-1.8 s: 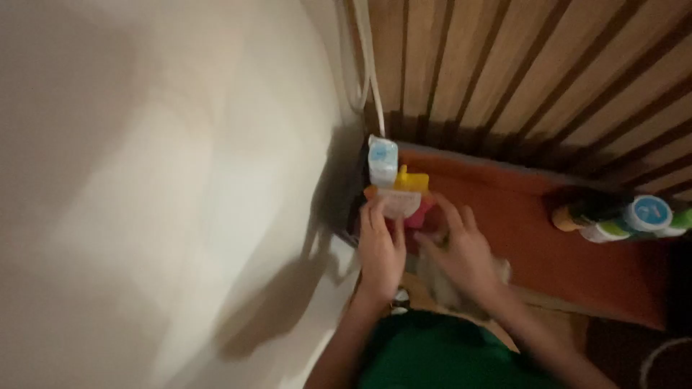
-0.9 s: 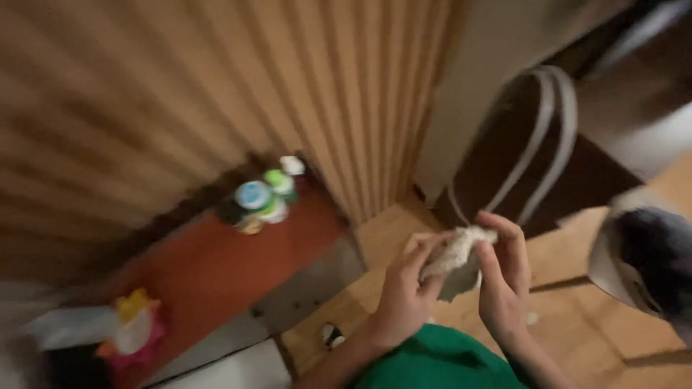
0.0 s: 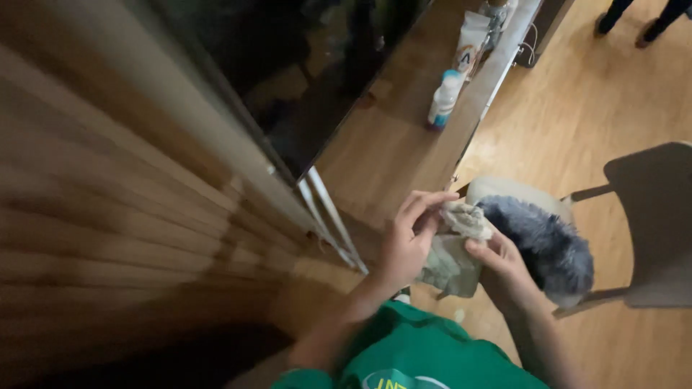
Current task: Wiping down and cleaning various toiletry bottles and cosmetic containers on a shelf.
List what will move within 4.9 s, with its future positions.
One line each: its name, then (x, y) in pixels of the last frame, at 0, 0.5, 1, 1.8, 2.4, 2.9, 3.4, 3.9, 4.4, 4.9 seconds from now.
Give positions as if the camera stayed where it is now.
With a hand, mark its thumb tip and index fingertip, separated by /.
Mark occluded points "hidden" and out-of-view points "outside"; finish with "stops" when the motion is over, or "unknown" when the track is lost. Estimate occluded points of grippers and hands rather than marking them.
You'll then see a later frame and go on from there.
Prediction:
off-white cleaning cloth: (454, 246) (505, 144) (485, 118) (370, 160) (351, 156) (350, 180) (341, 185) (345, 201) (308, 254) (235, 365)
clear bottle with white cap and blue label: (442, 106) (447, 111) (416, 124) hidden hidden hidden hidden hidden hidden hidden
left hand: (439, 214)/(452, 197) (469, 94)/(451, 73) (438, 99)/(425, 86) (387, 173)/(360, 157) (372, 195)/(349, 176) (371, 190)/(345, 171) (352, 194)/(335, 179) (358, 215)/(340, 200) (292, 256)/(295, 244) (219, 385)/(200, 364)
right hand: (471, 243)/(458, 217) (507, 136)/(511, 120) (482, 113)/(486, 98) (380, 178)/(361, 164) (364, 201)/(347, 185) (356, 190)/(339, 173) (351, 195)/(327, 185) (346, 197)/(318, 187) (338, 289)/(301, 250) (251, 363)/(211, 342)

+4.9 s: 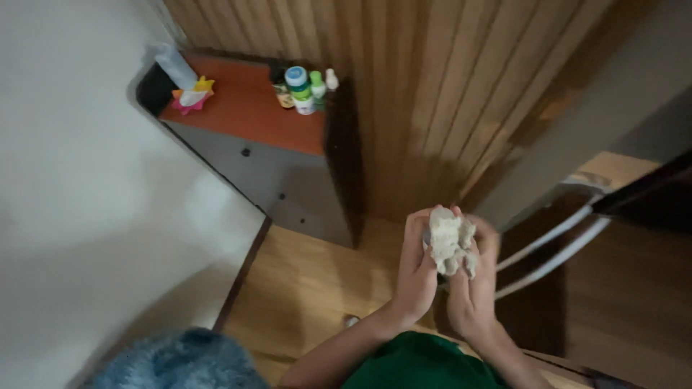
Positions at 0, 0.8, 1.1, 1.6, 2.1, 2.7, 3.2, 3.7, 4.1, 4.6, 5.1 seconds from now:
off-white cleaning cloth: (451, 242) (332, 180) (301, 155) (313, 111) (297, 107) (300, 158) (330, 165) (308, 151) (302, 137) (300, 146) (297, 138)
clear bottle with white cap and blue label: hidden (333, 223) (295, 142) (237, 73) (255, 69) (278, 95) (260, 88) (247, 95) (248, 85) (266, 88) (273, 90)
left hand: (440, 237)/(445, 214) (339, 194)/(352, 183) (292, 149)/(303, 138) (250, 79)/(271, 79) (230, 58)/(274, 58) (282, 66)/(292, 78) (273, 89)/(287, 89) (247, 92)/(266, 96) (269, 103)/(258, 87) (286, 103)/(275, 84) (290, 107)/(277, 89)
right hand: (462, 257)/(460, 216) (353, 176)/(341, 163) (304, 179)/(310, 149) (311, 126)/(305, 134) (266, 108)/(294, 100) (287, 133)/(304, 122) (332, 133)/(325, 151) (284, 159)/(296, 150) (300, 134)/(301, 123) (299, 150)/(303, 139) (293, 141)/(302, 122)

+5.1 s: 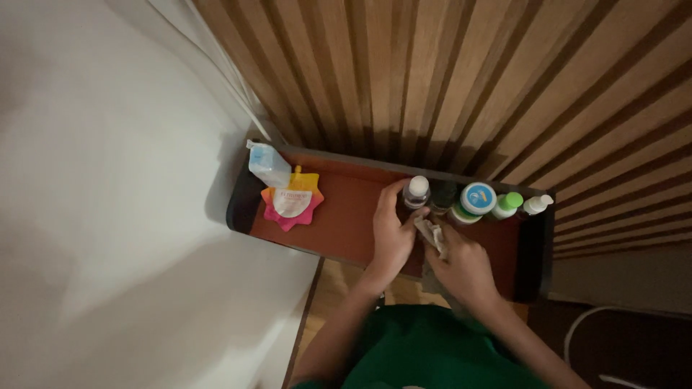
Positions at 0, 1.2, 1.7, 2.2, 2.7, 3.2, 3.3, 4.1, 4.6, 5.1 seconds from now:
off-white cleaning cloth: (432, 242) (534, 367) outside outside outside outside outside outside outside outside
left hand: (427, 207)/(409, 183) (518, 340)/(518, 337) outside outside outside outside outside outside outside outside
right hand: (429, 248)/(436, 220) outside outside outside outside outside outside outside outside outside

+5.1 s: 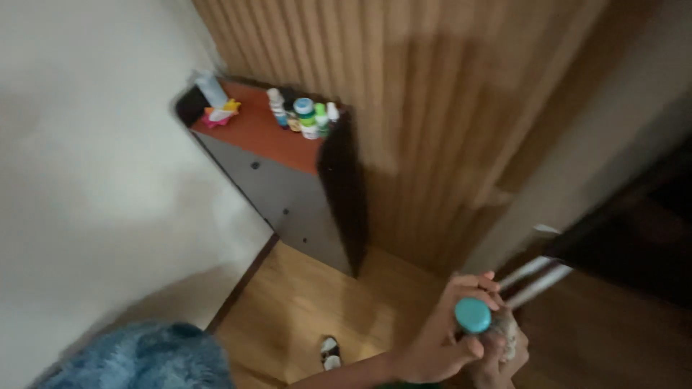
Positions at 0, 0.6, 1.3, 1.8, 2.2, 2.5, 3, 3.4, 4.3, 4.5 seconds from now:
off-white cleaning cloth: (506, 337) (326, 282) (273, 174) (221, 118) (255, 150) (257, 144) (265, 146) (266, 143) (264, 138) (264, 137)
small teal bottle: (472, 318) (287, 260) (258, 174) (237, 118) (229, 116) (219, 108) (228, 108) (260, 115) (270, 117) (271, 116)
left hand: (475, 342)/(491, 304) (255, 218)/(256, 214) (207, 154)/(230, 142) (200, 94)/(215, 87) (188, 94)/(209, 81) (182, 77)/(209, 78) (205, 81)/(225, 85) (251, 107)/(255, 99) (263, 121)/(257, 104) (266, 122)/(260, 105)
right hand: (475, 375)/(467, 346) (355, 243)/(329, 245) (264, 159)/(267, 165) (205, 114)/(236, 89) (266, 120)/(267, 131) (271, 110)/(274, 115) (260, 140)/(264, 142) (258, 137)/(267, 138) (254, 136)/(268, 128) (255, 135)/(269, 127)

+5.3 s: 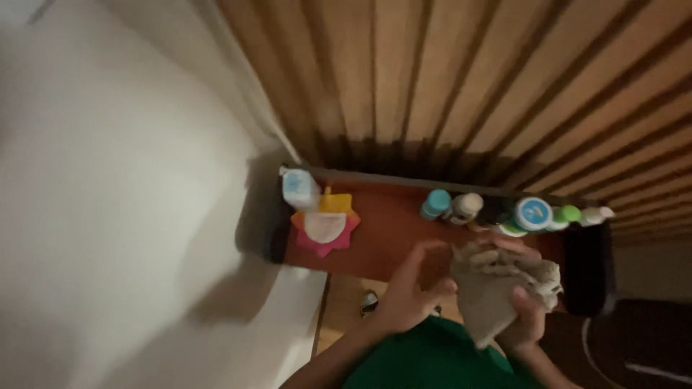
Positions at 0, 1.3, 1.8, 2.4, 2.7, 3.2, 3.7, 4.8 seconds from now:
off-white cleaning cloth: (500, 286) outside outside outside outside outside outside outside
left hand: (456, 285)/(446, 251) outside outside outside outside outside outside outside
right hand: (508, 282)/(494, 245) outside outside outside outside outside outside outside

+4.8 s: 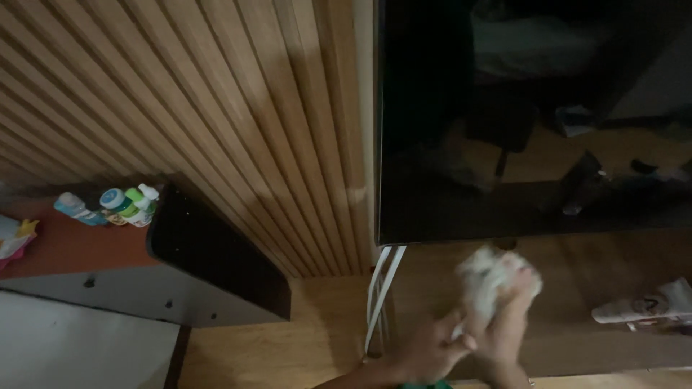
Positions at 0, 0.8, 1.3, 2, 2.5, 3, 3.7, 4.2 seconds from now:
off-white cleaning cloth: (495, 281) (528, 291) (435, 296) (433, 297) hidden hidden (81, 276) (33, 265)
white tube with orange logo: (463, 324) (489, 327) (465, 294) (425, 239) (411, 294) (209, 291) (66, 255) outside
left hand: (474, 335)/(474, 312) (480, 346)/(482, 346) unknown
right hand: (467, 296)/(490, 274) (536, 286)/(528, 276) (474, 287)/(487, 277) (442, 335)/(446, 300) unknown

